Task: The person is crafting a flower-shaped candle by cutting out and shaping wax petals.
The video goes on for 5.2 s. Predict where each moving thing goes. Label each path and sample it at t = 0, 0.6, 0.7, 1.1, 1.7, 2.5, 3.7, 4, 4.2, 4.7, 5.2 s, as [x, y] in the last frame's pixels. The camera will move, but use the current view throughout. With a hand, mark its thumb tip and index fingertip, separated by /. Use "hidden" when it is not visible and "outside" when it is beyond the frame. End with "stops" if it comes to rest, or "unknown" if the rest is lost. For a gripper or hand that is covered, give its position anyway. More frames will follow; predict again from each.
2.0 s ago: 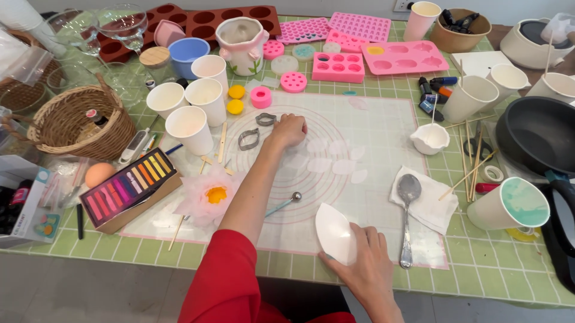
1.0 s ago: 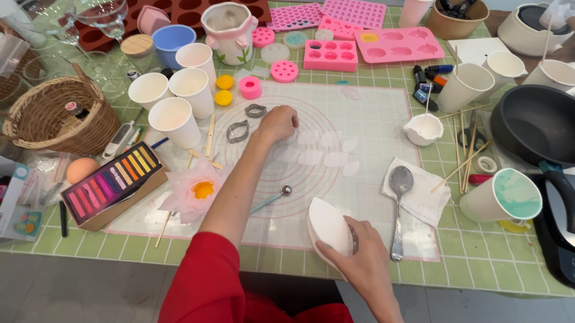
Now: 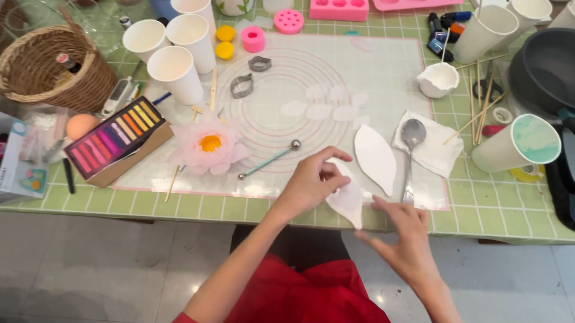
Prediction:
white leaf-shaped silicone veiner half: [376, 159] [376, 159] [376, 159] [376, 159] [376, 159] [376, 159] [388, 154] [383, 153] [350, 166] [339, 168] [339, 169]
white leaf-shaped silicone veiner half: [346, 197] [346, 197] [346, 197] [346, 197] [345, 191] [339, 174] [338, 185] [338, 185] [338, 185] hidden hidden
left hand: [346, 182]/[350, 164] [347, 188]/[347, 176] [347, 190]/[346, 180] [344, 190]/[344, 185] [321, 174]/[333, 157] [328, 148]/[334, 137] [362, 145]/[353, 133] [366, 146]/[361, 124] [335, 156]/[334, 138] [325, 157]/[326, 139] [327, 158]/[325, 139]
right hand: [359, 235]/[374, 198] [356, 234]/[367, 214] [354, 233]/[367, 210] [353, 231]/[356, 212] [355, 233]/[357, 215] [362, 209]/[367, 193] [416, 173]/[426, 164] [375, 202]/[393, 186] [355, 212]/[359, 197] [345, 212]/[349, 204] [344, 213]/[349, 204]

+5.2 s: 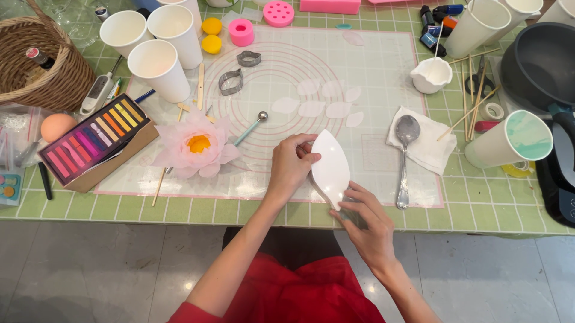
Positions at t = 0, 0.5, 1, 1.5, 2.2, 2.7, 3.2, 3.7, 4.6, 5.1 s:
white leaf-shaped silicone veiner half: [331, 168] [329, 169] [332, 170] [329, 167] [330, 166] [327, 163] [326, 160] [327, 157] stops
left hand: [318, 157]/[315, 137] [317, 157]/[314, 141] [317, 164]/[320, 162] [335, 216]/[333, 205] [337, 215]/[335, 196] [331, 198]/[332, 192] [331, 196]/[332, 185] [324, 188]/[327, 185] [318, 185]/[324, 177] [320, 180]/[325, 176]
right hand: [338, 213]/[342, 205] [335, 216]/[340, 204] [343, 220]/[340, 198] [366, 212]/[347, 183] [347, 205]/[343, 192] [346, 205]/[342, 189] [347, 192]/[340, 180] [349, 194]/[340, 178] [349, 183]/[339, 168] [346, 183]/[330, 164]

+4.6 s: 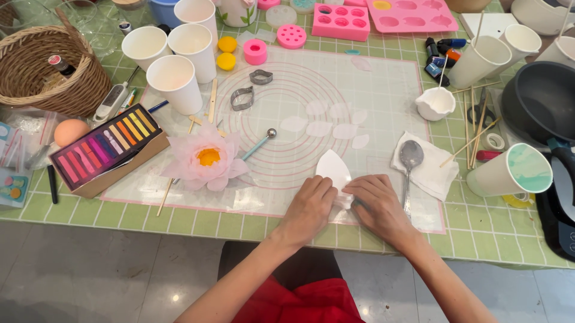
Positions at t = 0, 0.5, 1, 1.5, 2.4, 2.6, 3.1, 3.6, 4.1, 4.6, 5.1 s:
white leaf-shaped silicone veiner half: [335, 177] [335, 176] [336, 178] [336, 178] [339, 176] [340, 177] [340, 184] [341, 200] [346, 196] [326, 157] [341, 176]
left hand: [326, 206]/[332, 198] [328, 200]/[334, 197] [325, 203]/[330, 191] [326, 201]/[326, 197] [326, 198]/[330, 191] [324, 197]/[326, 195] [325, 200]/[328, 196] [334, 227]/[329, 205] [336, 194]/[329, 190] [302, 140]/[308, 153] [320, 163]/[318, 170]
right hand: [356, 205]/[348, 190] [354, 205]/[339, 186] [357, 201]/[341, 185] [356, 200]/[342, 186] [357, 198]/[341, 185] [361, 197]/[342, 185] [359, 200]/[342, 187] [368, 227]/[344, 197] [377, 209]/[370, 199] [364, 200]/[345, 190] [368, 183]/[340, 184]

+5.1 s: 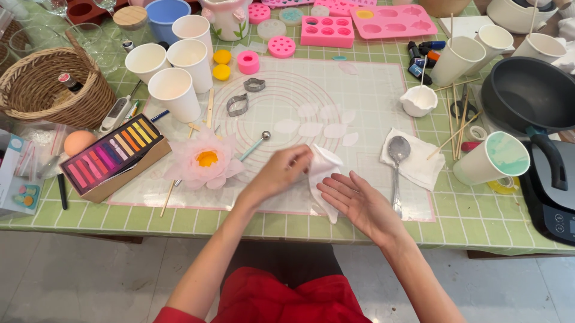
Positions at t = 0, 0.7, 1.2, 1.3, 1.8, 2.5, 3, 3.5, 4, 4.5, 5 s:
white leaf-shaped silicone veiner half: [323, 163] [330, 162] [320, 171] [309, 173] stops
translucent pale pink wax petal: [321, 173] [333, 181] [384, 204] [376, 207] [346, 206] [353, 194] [356, 195] [352, 192] [349, 191] [348, 190] [351, 193]
teal ball tool with metal ends: [248, 153] [248, 153] [248, 153] [248, 153] [248, 153] [271, 147] [291, 142] [315, 197] [321, 191] [326, 203] [328, 192]
left hand: [309, 157]/[308, 165] [326, 165]/[324, 167] [330, 200]/[331, 187] [346, 208]/[358, 175] [344, 196]/[338, 188] [249, 134]/[250, 145] [282, 156]/[281, 148] [313, 203]/[308, 199] [320, 199]/[311, 199] [330, 206]/[325, 201] [329, 196]/[317, 201]
right hand: [355, 174]/[331, 177] [344, 190]/[334, 180] [396, 218]/[382, 191] [392, 214]/[373, 194] [363, 175]/[329, 166] [363, 176]/[341, 158] [374, 173]/[347, 155] [377, 167]/[343, 153] [375, 167]/[335, 162] [384, 165]/[333, 161] [386, 168]/[340, 166]

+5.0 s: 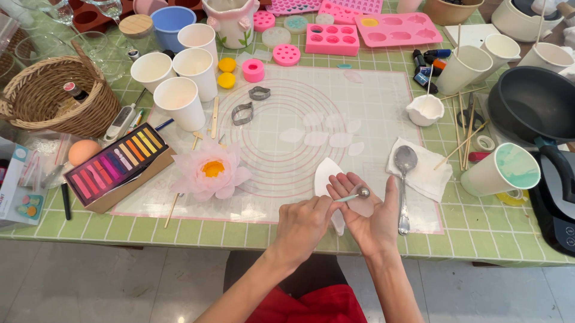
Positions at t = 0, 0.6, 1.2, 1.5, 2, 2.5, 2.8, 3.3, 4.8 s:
translucent pale pink wax petal: [360, 202] [363, 203] [362, 202] [365, 203] [364, 201] [368, 217] [370, 220] [376, 215] [370, 215]
teal ball tool with metal ends: [338, 201] [334, 208] [336, 199] [339, 206] [336, 195] [356, 211] [354, 213] [354, 216] [342, 216]
left hand: [339, 205]/[327, 210] [336, 213]/[323, 214] [332, 204]/[323, 207] [339, 210]/[330, 211] [343, 201]/[337, 199] [360, 213]/[354, 214] [350, 219]/[343, 205] [349, 226]/[350, 210] [342, 221]/[329, 226]
right hand: [395, 177]/[348, 175] [391, 178]/[349, 170] [395, 178]/[350, 173] [396, 177]/[348, 171] [405, 176]/[352, 162] [408, 185]/[362, 155] [414, 184]/[353, 155] [422, 186]/[360, 157] [428, 187]/[357, 155]

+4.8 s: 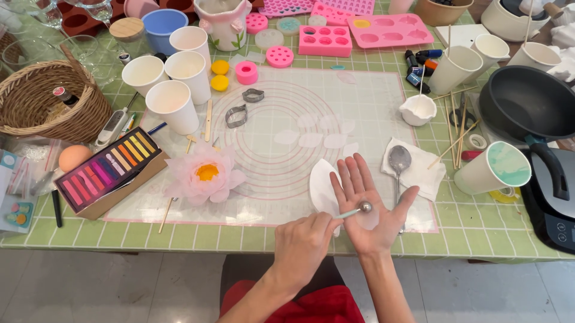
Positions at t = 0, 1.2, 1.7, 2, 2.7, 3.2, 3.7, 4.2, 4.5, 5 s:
translucent pale pink wax petal: [367, 215] [375, 215] [373, 215] [371, 214] [371, 210] [371, 208] [369, 212] [369, 213] [363, 205] [361, 206]
teal ball tool with metal ends: [341, 216] [343, 222] [341, 221] [341, 212] [352, 229] [350, 228] [348, 221] [347, 211] [344, 205] [270, 183]
left hand: [340, 222]/[327, 227] [341, 225]/[335, 226] [340, 227]/[331, 228] [335, 216]/[332, 229] [350, 229]/[338, 232] [351, 234]/[336, 234] [349, 223]/[333, 229] [345, 218]/[336, 205] [340, 211]/[335, 203] [268, 203]/[266, 187]
right hand: [425, 187]/[354, 156] [433, 186]/[366, 153] [436, 186]/[370, 151] [430, 186]/[367, 154] [427, 183]/[361, 152] [424, 182]/[358, 151] [427, 184]/[351, 154] [426, 183]/[343, 157] [410, 178]/[348, 155] [412, 173]/[351, 142]

